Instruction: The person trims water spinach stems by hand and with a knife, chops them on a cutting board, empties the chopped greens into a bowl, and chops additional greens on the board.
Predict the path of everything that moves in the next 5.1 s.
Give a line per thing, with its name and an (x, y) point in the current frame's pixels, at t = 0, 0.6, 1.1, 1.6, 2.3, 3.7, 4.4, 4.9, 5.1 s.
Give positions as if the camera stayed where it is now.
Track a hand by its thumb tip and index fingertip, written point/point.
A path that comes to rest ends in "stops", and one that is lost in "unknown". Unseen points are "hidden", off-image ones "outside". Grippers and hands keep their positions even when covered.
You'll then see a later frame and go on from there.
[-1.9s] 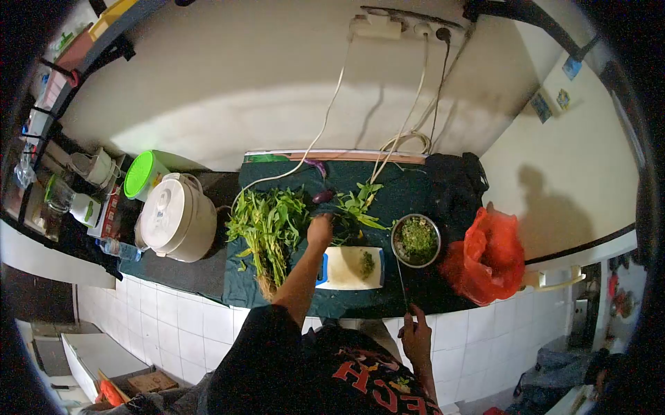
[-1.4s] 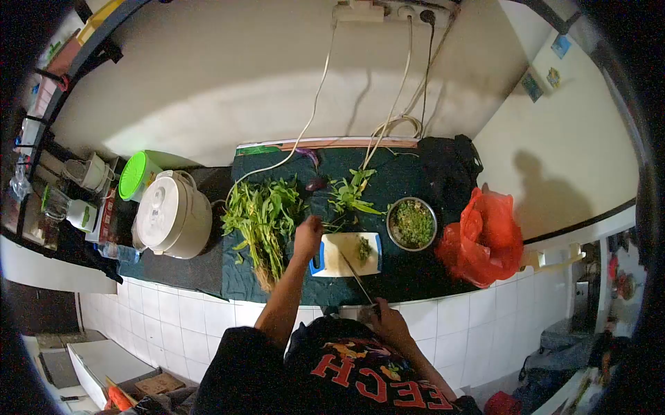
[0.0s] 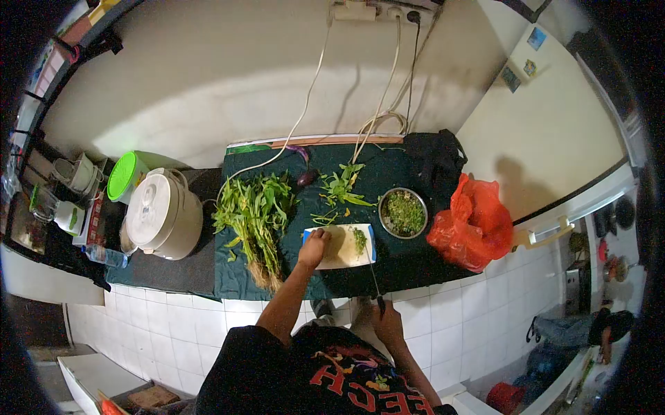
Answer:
black-handled kitchen knife: (375, 280) (377, 296) (377, 289) (402, 228) (425, 225) (395, 265) (391, 292) (382, 281) (389, 281)
white and blue cutting board: (340, 246) (340, 246) (340, 245) (373, 221) (385, 217) (345, 251) stops
small heap of chopped greens: (359, 241) (359, 240) (363, 236) (401, 208) hidden hidden hidden hidden hidden
left hand: (325, 242)/(329, 234) (310, 256)/(299, 249) (312, 251)/(315, 252) (354, 226)/(355, 221) (371, 220)/(373, 221) (322, 241)/(321, 231) (324, 220)/(325, 213) stops
right hand: (376, 307)/(382, 303) (381, 330)/(387, 325) (389, 312)/(393, 304) (408, 251)/(412, 255) (428, 240)/(431, 245) (407, 288)/(411, 284) (398, 321)/(401, 323) (395, 308)/(401, 310) (401, 310)/(406, 313)

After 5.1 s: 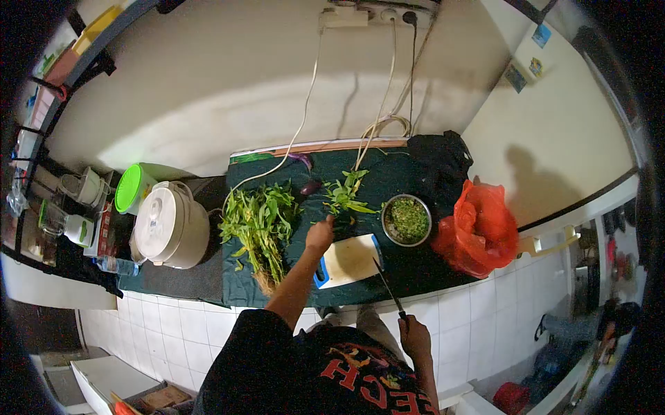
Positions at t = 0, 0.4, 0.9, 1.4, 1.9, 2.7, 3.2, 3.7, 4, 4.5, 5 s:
black-handled kitchen knife: (391, 292) (393, 293) (379, 276) (373, 272) (371, 269) (363, 258) (360, 261) (358, 261) (357, 261) (354, 258) (351, 254)
short water spinach stem: (329, 218) (344, 245) (357, 253) (357, 257) (357, 257) (355, 257) (354, 260) (353, 259) stops
left hand: (329, 230)/(329, 222) (344, 252)/(343, 242) (352, 262)/(353, 255) (353, 264)/(356, 258) (352, 265)/(357, 259) (351, 261)/(352, 256) (350, 260)/(318, 236) stops
right hand: (402, 320)/(407, 322) (403, 318)/(409, 321) (384, 295)/(391, 298) (374, 294)/(385, 291) (369, 290)/(379, 287) (364, 282)/(373, 284) (360, 287)/(368, 288) (357, 287)/(365, 287) (357, 288)/(364, 288) (355, 283)/(364, 284) (351, 280)/(360, 280)

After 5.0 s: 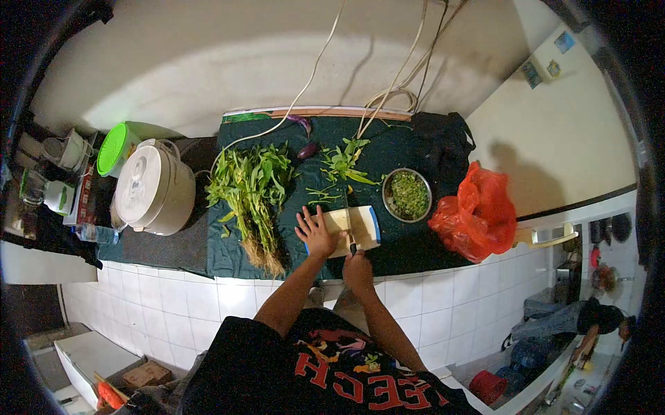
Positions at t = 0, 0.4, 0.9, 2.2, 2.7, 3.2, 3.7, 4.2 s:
black-handled kitchen knife: (349, 225) (348, 226) (349, 227) (349, 251) (353, 244) (350, 242) (347, 231) (345, 227)
left hand: (348, 232)/(317, 206) (342, 230)/(316, 207) (339, 229)/(322, 211) (324, 228)/(327, 219) (336, 233)/(336, 229) (338, 230)/(325, 214) (336, 230)/(317, 209) (336, 230)/(317, 210)
right hand: (348, 253)/(357, 253) (349, 254)/(357, 258) (352, 253)/(360, 257) (355, 281)/(364, 284) (351, 275)/(362, 276) (347, 268)/(356, 270) (346, 261)/(356, 261) (344, 253)/(351, 255)

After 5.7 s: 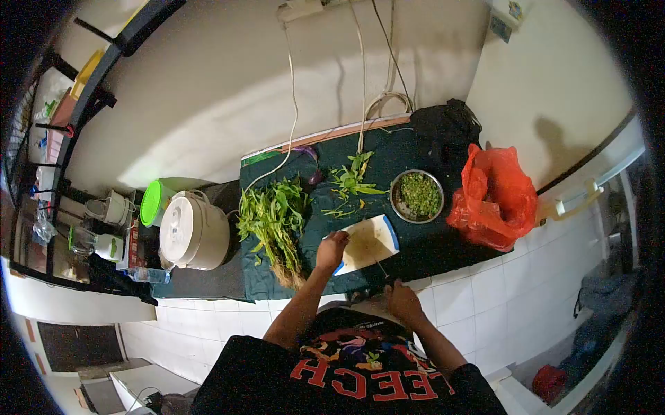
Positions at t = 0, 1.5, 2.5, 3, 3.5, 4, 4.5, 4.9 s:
black-handled kitchen knife: (380, 266) (382, 252) (374, 251) (372, 248) (370, 250) (367, 247) stops
thin water spinach stem: (345, 239) (366, 247) (364, 248) (363, 248) (361, 248) (360, 250) stops
left hand: (347, 242)/(346, 236) (360, 257)/(365, 250) (358, 254)/(361, 250) (360, 252)/(360, 249) (357, 253)/(359, 251) (356, 255)/(361, 251) (354, 253)/(355, 250) (352, 262)/(354, 258)
right hand: (386, 293)/(396, 288) (389, 274)/(398, 274) (383, 272)/(391, 273) (379, 267)/(387, 268) (378, 271)/(386, 270) (375, 269)/(384, 268) (370, 275)/(380, 272) (371, 269)/(380, 267)

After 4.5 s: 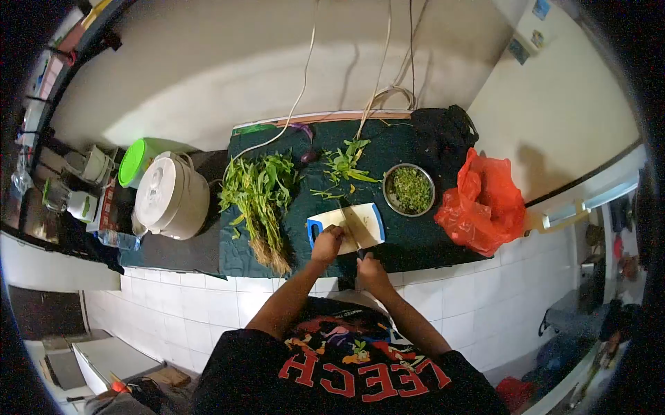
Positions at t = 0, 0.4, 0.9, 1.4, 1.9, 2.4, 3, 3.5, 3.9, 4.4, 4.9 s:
black-handled kitchen knife: (352, 234) (351, 232) (348, 229) (346, 230) (344, 230) (341, 226) (337, 228) (335, 230) (335, 231) (336, 230) (353, 252)
left hand: (341, 237)/(342, 233) (338, 245)/(340, 242) (338, 245)/(341, 242) (340, 242)/(340, 237) (337, 239)/(320, 220) (339, 240)/(302, 214) (338, 242)/(301, 215) unknown
right hand: (355, 261)/(365, 259) (357, 255)/(365, 255) (354, 253)/(362, 254) (355, 252)/(363, 252) (352, 251)/(360, 251) (352, 249)/(362, 244) (346, 248)/(356, 248) (345, 252)/(355, 251) (345, 254)/(354, 253) (346, 251)/(355, 249) (363, 278)/(375, 275)

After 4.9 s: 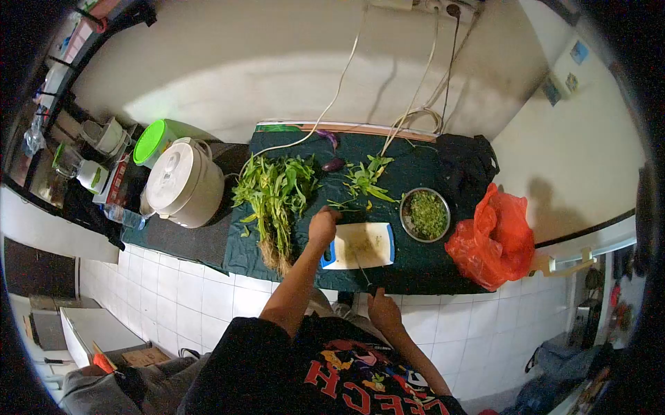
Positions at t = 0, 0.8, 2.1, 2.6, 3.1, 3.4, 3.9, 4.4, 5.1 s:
black-handled kitchen knife: (363, 270) (368, 279) (369, 252) (367, 246) (363, 249) (361, 247) (359, 245) (359, 254) (357, 253)
green water spinach stem piece: (339, 209) (344, 206) (359, 247) (360, 247) (359, 247) (358, 248) (354, 251) (355, 254) (351, 255)
left hand: (334, 221)/(337, 217) (343, 208)/(343, 206) (352, 264)/(357, 256) (350, 265)/(356, 255) (349, 263)/(356, 254) (347, 261)/(354, 253) (347, 261)/(353, 256) (346, 261)/(350, 257) (343, 265)/(347, 260)
right hand: (369, 297)/(381, 295) (371, 307)/(383, 303) (372, 277)/(380, 279) (367, 270)/(378, 270) (367, 272)/(376, 275) (365, 273)/(375, 273) (362, 271)/(372, 272) stops

